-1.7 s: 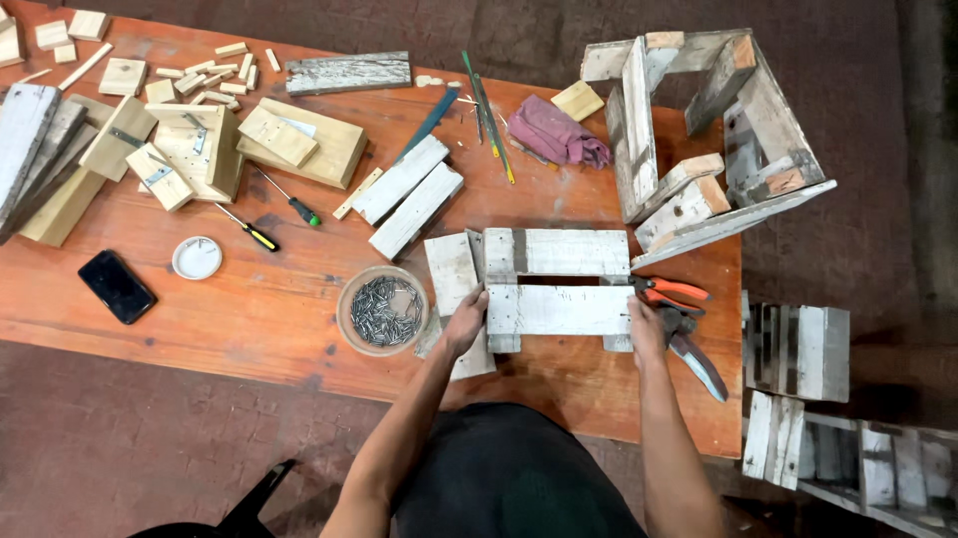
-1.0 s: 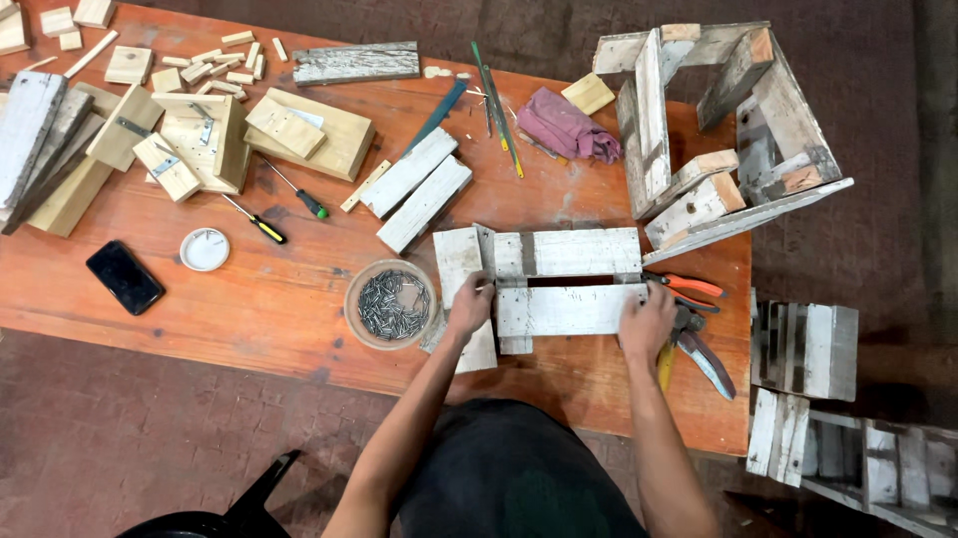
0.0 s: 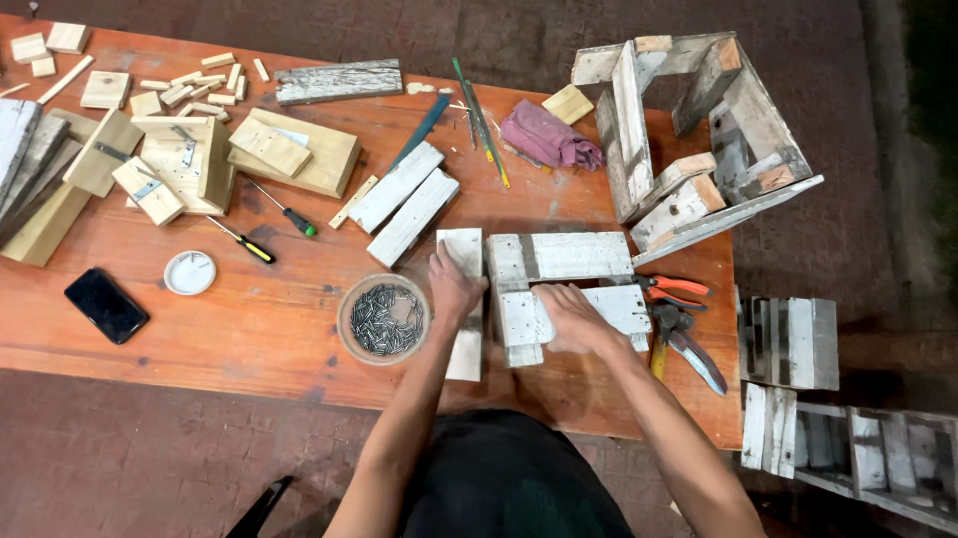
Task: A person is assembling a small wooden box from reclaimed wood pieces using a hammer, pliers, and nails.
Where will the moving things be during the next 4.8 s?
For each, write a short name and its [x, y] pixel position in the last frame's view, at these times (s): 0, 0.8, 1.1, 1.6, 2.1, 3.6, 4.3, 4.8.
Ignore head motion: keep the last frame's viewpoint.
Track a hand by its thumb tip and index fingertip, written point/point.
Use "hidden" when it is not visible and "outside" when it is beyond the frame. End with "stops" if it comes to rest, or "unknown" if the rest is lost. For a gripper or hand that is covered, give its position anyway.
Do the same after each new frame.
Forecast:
slatted wooden panel: [569, 290] [589, 305] [602, 316] [620, 321] [627, 321] [631, 297] [620, 296] [582, 298]
white plank with a dark stripe: [460, 303] [502, 262] [516, 258] [548, 255] [560, 250] [508, 319] [528, 315] [528, 315]
left hand: [485, 281]/[439, 240] [525, 302]/[541, 226] [547, 297]/[571, 218] [577, 292]/[606, 215] [592, 289]/[621, 211] [537, 301]/[496, 266] [611, 280]/[603, 272] [572, 280]/[563, 276]
right hand: [554, 351]/[535, 291] [597, 372]/[599, 298] [612, 366]/[613, 292] [639, 367]/[635, 297] [646, 368]/[639, 301] [656, 368]/[652, 291] [615, 365]/[636, 288] [583, 364]/[598, 300]

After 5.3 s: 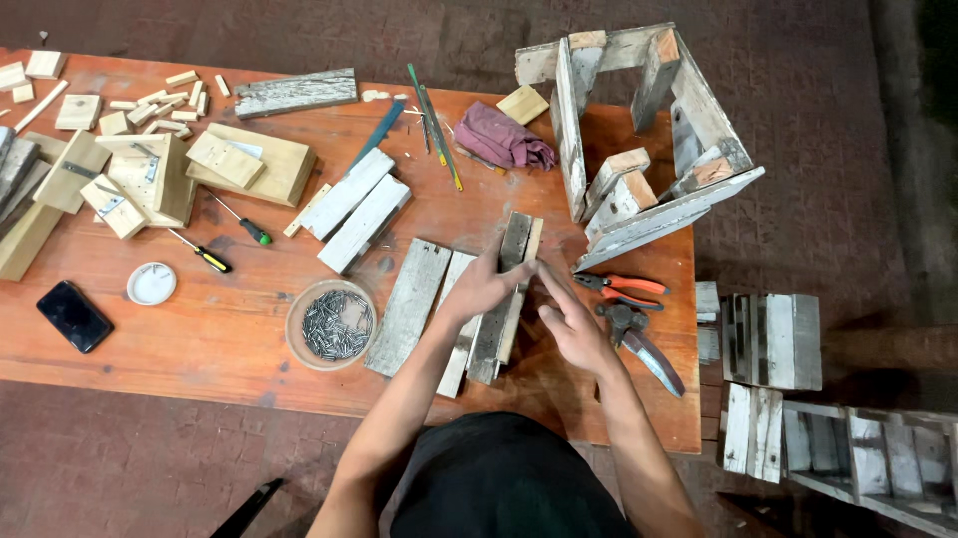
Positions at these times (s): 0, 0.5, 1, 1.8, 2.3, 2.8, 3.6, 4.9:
slatted wooden panel: [504, 299] [501, 300] [504, 298] [506, 298] [511, 296] [507, 297] [522, 293] [539, 294]
left hand: [540, 263]/[510, 230] [540, 265]/[497, 268] [548, 267]/[507, 237] [535, 260]/[513, 231] [518, 247]/[521, 236] [520, 248]/[521, 236] [515, 248]/[501, 225] [470, 322]/[442, 284]
right hand: [542, 307]/[536, 264] [563, 311]/[553, 290] [623, 309]/[634, 304] [622, 297]/[611, 274] [593, 282]/[592, 282] [546, 259]/[557, 227] [506, 284]/[546, 229] [549, 295]/[534, 238]

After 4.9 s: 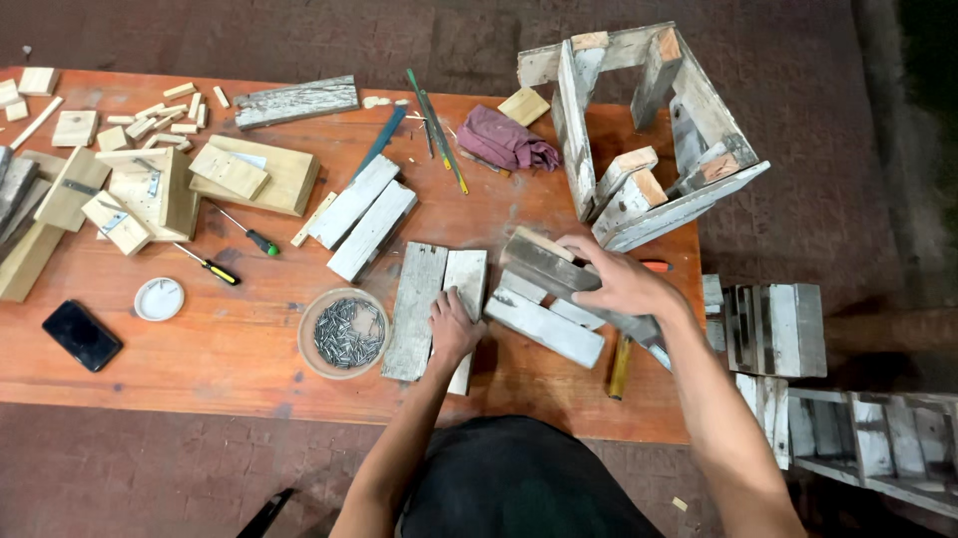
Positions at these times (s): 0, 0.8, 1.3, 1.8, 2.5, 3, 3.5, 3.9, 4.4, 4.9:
slatted wooden panel: [561, 296] [561, 306] [576, 317] [589, 322] [584, 327] [585, 328] [594, 327] stops
white plank with a dark stripe: [458, 320] [467, 301] [496, 343] [506, 357] [496, 351] [509, 356] stops
left hand: [482, 325]/[453, 288] [487, 301]/[454, 261] [521, 360]/[496, 293] [538, 374]/[508, 308] [496, 258]/[498, 238] [494, 263]/[497, 242] [506, 268]/[509, 239] [510, 254]/[510, 237] stops
right hand: [572, 296]/[554, 240] [579, 313]/[567, 264] [573, 315]/[572, 264] [571, 314]/[554, 267] [570, 303]/[549, 257] [569, 309]/[555, 260] [570, 300]/[558, 253] [571, 297]/[552, 253] [574, 296]/[560, 246] [576, 298]/[565, 249]

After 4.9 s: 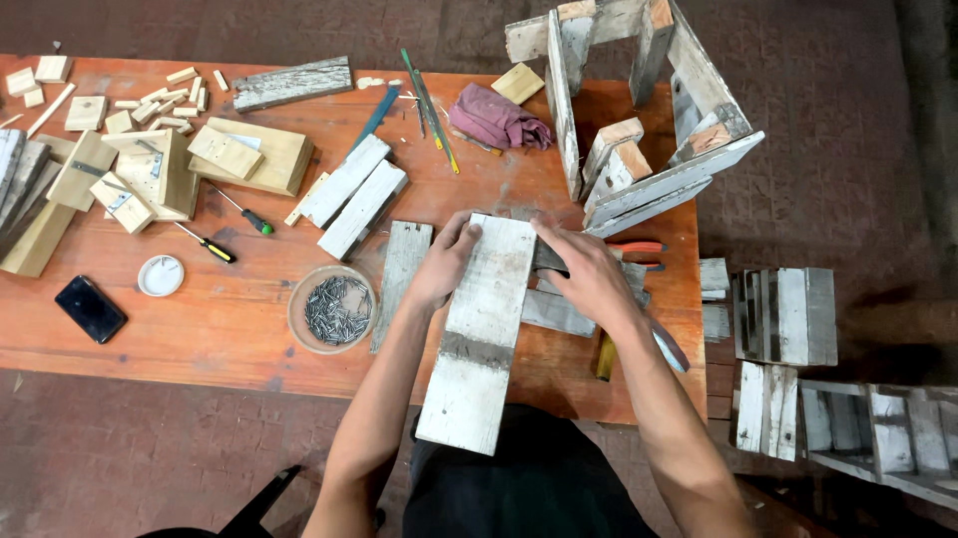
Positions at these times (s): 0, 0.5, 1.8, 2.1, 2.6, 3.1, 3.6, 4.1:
slatted wooden panel: [561, 293] [542, 296] [506, 291] stops
white plank with a dark stripe: [481, 330] [483, 324] [503, 253] [502, 227] [490, 237] stops
left hand: [479, 222]/[488, 211] [481, 220]/[489, 206] [439, 196]/[484, 200] [397, 205]/[479, 198] [473, 215]/[483, 214] stops
right hand: [546, 272]/[534, 222] [540, 277]/[526, 230] [512, 247]/[506, 236] [537, 222]/[533, 206] [517, 233]/[517, 213] [505, 308]/[528, 302] [495, 307]/[510, 310] [495, 295]/[516, 311]

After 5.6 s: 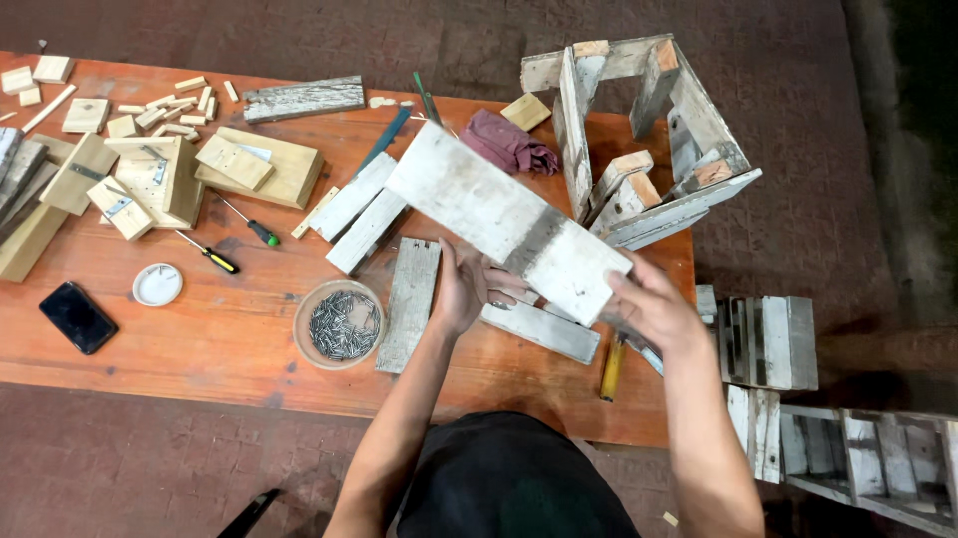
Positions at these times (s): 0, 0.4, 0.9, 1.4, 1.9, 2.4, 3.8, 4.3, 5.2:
slatted wooden panel: [557, 317] [557, 317] [557, 317] [557, 317] [573, 291] [525, 265] [538, 232] [522, 226] [508, 230]
white plank with a dark stripe: [507, 223] [484, 292] [506, 312] [524, 306] [619, 351] [577, 337] [523, 310] [537, 314] [539, 317]
left hand: [444, 242]/[507, 243] [444, 234]/[506, 236] [491, 292]/[517, 239] [516, 289]/[517, 236] [559, 341]/[591, 269] [532, 279]/[525, 245] [491, 248]/[513, 209] [504, 247]/[524, 204] [536, 219]/[532, 206]
right hand: [606, 276]/[595, 246] [581, 248]/[560, 234] [556, 224]/[534, 220] [574, 290]/[590, 271] [652, 336]/[647, 323] [602, 302]/[597, 291] [530, 297]/[539, 295] [561, 275]/[552, 270] [561, 272]/[562, 265]

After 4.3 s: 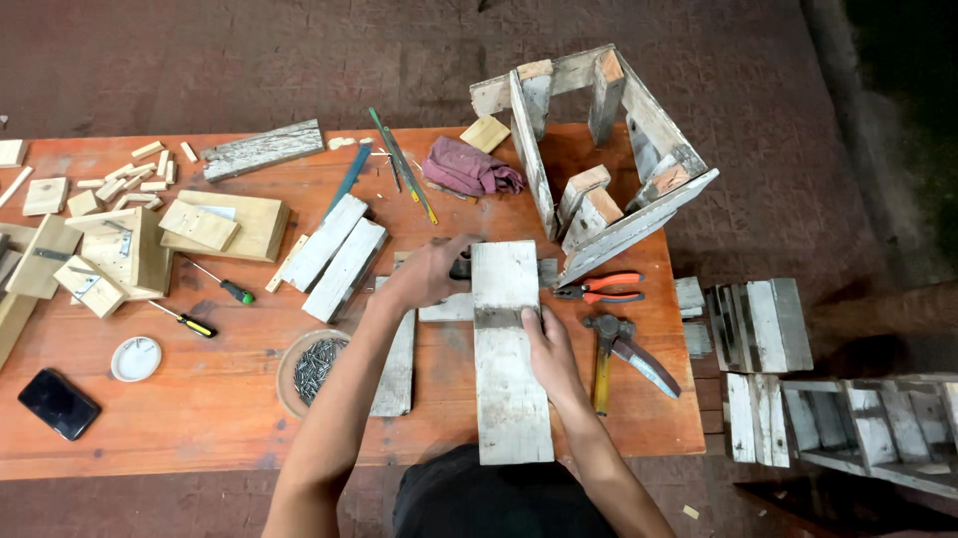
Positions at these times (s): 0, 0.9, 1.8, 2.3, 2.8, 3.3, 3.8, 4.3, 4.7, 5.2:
left hand: [468, 287]/[483, 240] [495, 257]/[492, 241] [494, 255]/[500, 249] [495, 257]/[502, 250] [472, 297]/[500, 245] [482, 282]/[501, 244] [478, 280]/[503, 240] [477, 277]/[502, 238] [474, 274]/[503, 237] [469, 271]/[499, 234]
right hand: [528, 309]/[520, 302] [526, 308]/[530, 296] [525, 272]/[525, 239] [518, 274]/[521, 239] [520, 273]/[523, 238] [546, 267]/[524, 239] [548, 285]/[524, 238] stops

